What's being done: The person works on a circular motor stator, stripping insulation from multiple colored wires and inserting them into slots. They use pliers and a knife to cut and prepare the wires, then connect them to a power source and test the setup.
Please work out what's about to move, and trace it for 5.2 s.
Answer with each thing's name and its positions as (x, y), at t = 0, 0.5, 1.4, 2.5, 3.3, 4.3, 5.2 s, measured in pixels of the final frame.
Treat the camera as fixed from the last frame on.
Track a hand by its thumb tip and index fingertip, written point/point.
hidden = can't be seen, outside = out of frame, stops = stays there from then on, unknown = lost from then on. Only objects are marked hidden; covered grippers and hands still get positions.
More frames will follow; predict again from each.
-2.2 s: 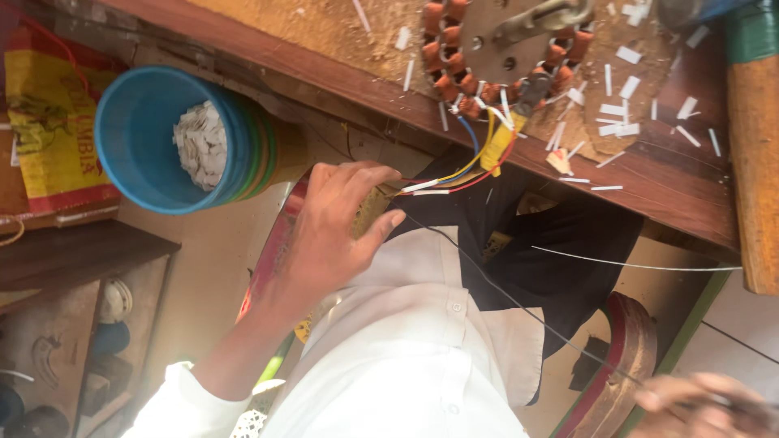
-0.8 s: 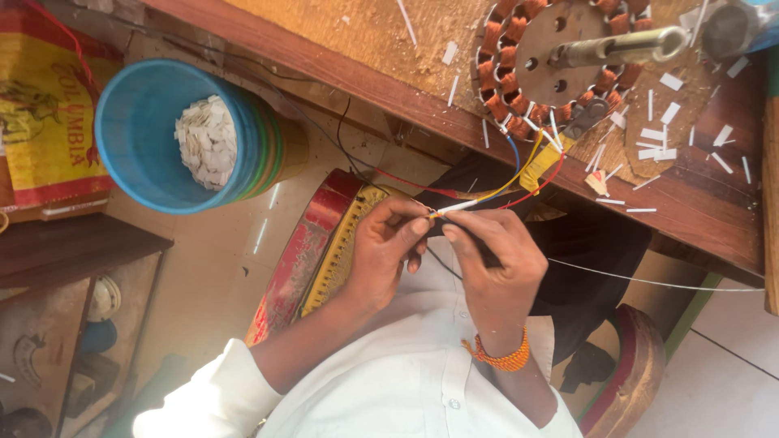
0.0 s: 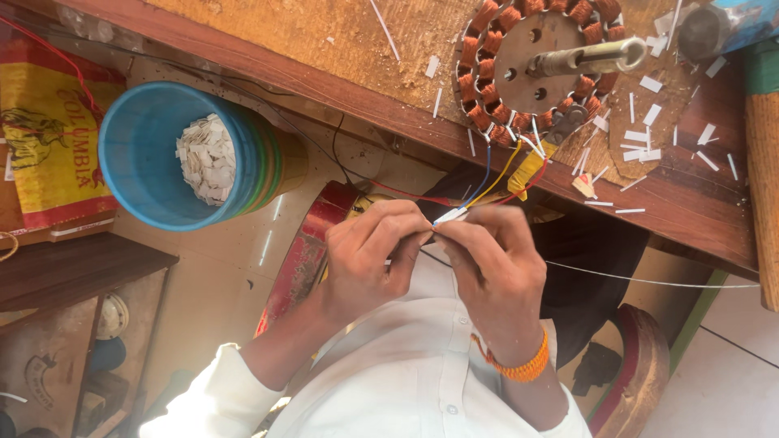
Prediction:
circular motor stator with copper coils: (539, 62) (539, 62) (539, 62) (539, 62) (539, 62) (578, 33) (560, 27)
yellow-handled electrode tool with red lead: (538, 161) (538, 161) (538, 161) (538, 161) (538, 150) (648, 269) (561, 249)
thin black wire: (436, 258) (442, 257) (452, 260) (457, 260) (479, 274) outside outside
bunch of red, yellow and blue wires: (489, 191) (513, 180) (526, 180) (526, 181) (513, 191) (513, 191) (500, 177)
left hand: (425, 227)/(419, 221) (413, 212)/(420, 201) (436, 229)/(439, 215) (413, 236)/(441, 218) (393, 196)/(393, 180) (657, 4)/outside (498, 231)/(529, 189)
right hand: (439, 232)/(445, 220) (443, 211)/(451, 206) (444, 226)/(449, 214) (443, 233)/(459, 224) (572, 146)/(573, 139) (655, 268)/(631, 251) (534, 235)/(507, 233)

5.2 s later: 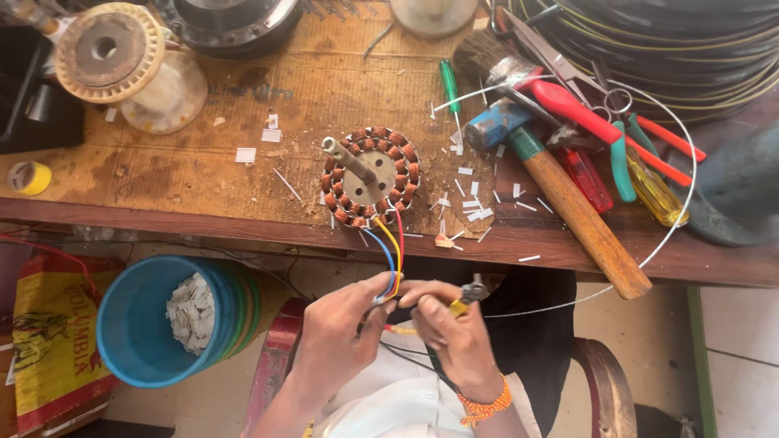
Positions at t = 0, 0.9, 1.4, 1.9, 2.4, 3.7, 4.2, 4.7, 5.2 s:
yellow-handled electrode tool with red lead: (460, 304) (465, 226) (453, 215) (457, 204) (469, 195) (508, 190) (515, 194) (522, 194) (503, 196)
bunch of red, yellow and blue wires: (397, 265) (369, 209) (377, 215) (410, 209) (423, 202) (413, 246) stops
left hand: (389, 302)/(391, 268) (335, 213)/(351, 188) (345, 217)/(357, 189) (414, 214)/(409, 193) (416, 206)/(416, 189) (37, 96)/outside outside (50, 197)/outside (264, 251)/(256, 252)
right hand: (430, 298)/(413, 303) (415, 220)/(416, 196) (409, 209)/(412, 205) (428, 198)/(425, 201) (433, 196)/(432, 198) (481, 178)/(474, 182) (485, 180)/(482, 180) (493, 178)/(491, 178) (486, 207)/(477, 185)

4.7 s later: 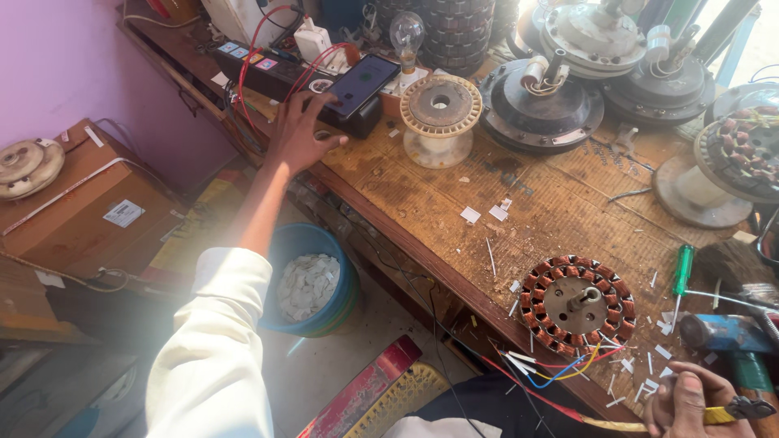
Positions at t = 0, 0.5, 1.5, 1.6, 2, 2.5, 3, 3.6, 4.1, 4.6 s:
yellow-handled electrode tool with red lead: (721, 415) (721, 411) (732, 397) (729, 399) (714, 402) (709, 405) (669, 392) (666, 389) stops
bunch of red, yellow and blue wires: (566, 370) (566, 370) (597, 372) (600, 373) (613, 374) (610, 361) (616, 354) (624, 363) stops
left hand: (343, 143)/(329, 92) (489, 293)/(494, 293) (633, 354)/(645, 344) (626, 355)/(648, 347) (630, 374)/(657, 364) (641, 363)/(646, 349) (649, 353)/(647, 344) stops
right hand: (691, 374)/(682, 371) (688, 401)/(685, 374) (735, 393)/(712, 372) (718, 400)/(708, 383) (713, 398)/(699, 386) (707, 402)/(695, 389) (668, 392)/(660, 386) (664, 389)/(658, 384) stops

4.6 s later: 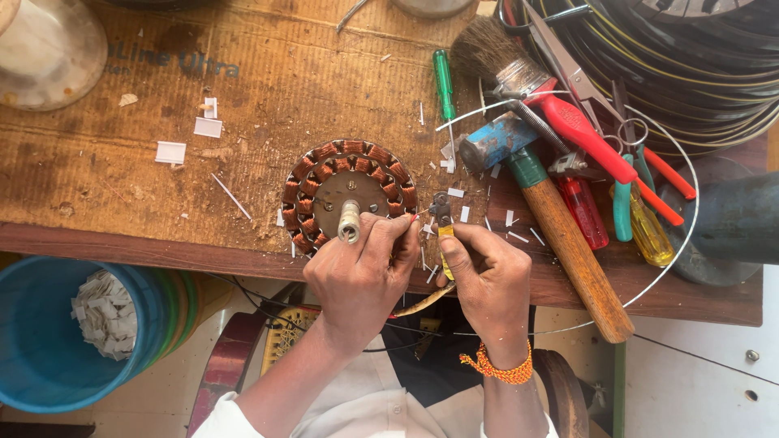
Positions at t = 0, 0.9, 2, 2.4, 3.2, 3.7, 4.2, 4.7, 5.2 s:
yellow-handled electrode tool with red lead: (446, 234) (445, 233) (442, 232) (443, 232) (442, 231) (441, 232) (470, 229) (473, 231) (476, 238)
bunch of red, yellow and blue wires: (415, 219) (415, 218) (413, 218) (413, 217) (414, 217) (415, 217) (401, 227) (381, 279) (381, 279)
left hand: (415, 223)/(401, 221) (416, 223)/(401, 224) (415, 223)/(400, 225) (416, 223)/(401, 226) (417, 224)/(401, 228) (416, 225)/(401, 225) (414, 236)/(392, 223) (357, 273)/(349, 265) (417, 290)/(360, 278)
right hand: (443, 240)/(443, 231) (442, 239)/(442, 233) (439, 239)/(441, 232) (438, 239)/(440, 233) (439, 238)/(441, 232) (438, 237)/(438, 232) (467, 231)/(459, 218) (471, 236)/(462, 218) (474, 242)/(461, 225)

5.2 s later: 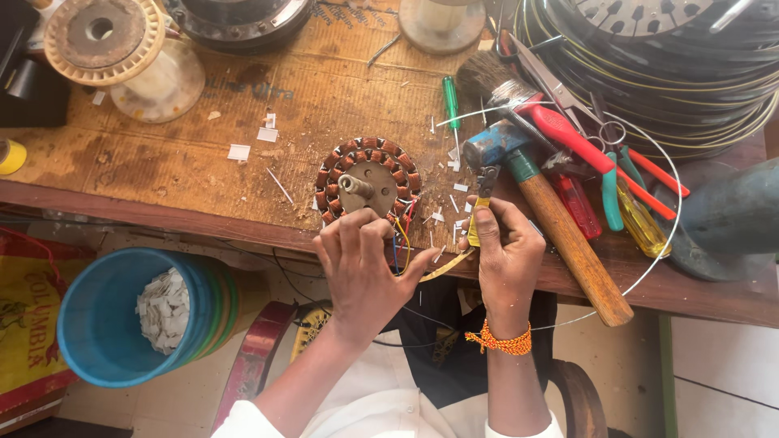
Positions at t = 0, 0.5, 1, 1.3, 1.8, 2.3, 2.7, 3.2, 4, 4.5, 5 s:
yellow-handled electrode tool with red lead: (481, 207) (480, 205) (483, 203) (487, 205) (458, 216) (449, 225) stops
bunch of red, yellow and blue wires: (402, 241) (382, 224) (403, 226) (413, 210) (417, 201) stops
left hand: (432, 251)/(385, 232) (376, 225)/(375, 200) (392, 224)/(397, 212) (406, 211)/(403, 201) (414, 204)/(406, 202) stops
right hand: (478, 207)/(470, 199) (476, 206)/(470, 197) (482, 201)/(476, 194) (494, 197)/(480, 193) (454, 215)/(456, 212) (448, 225)/(449, 224) (448, 223)/(446, 224) stops

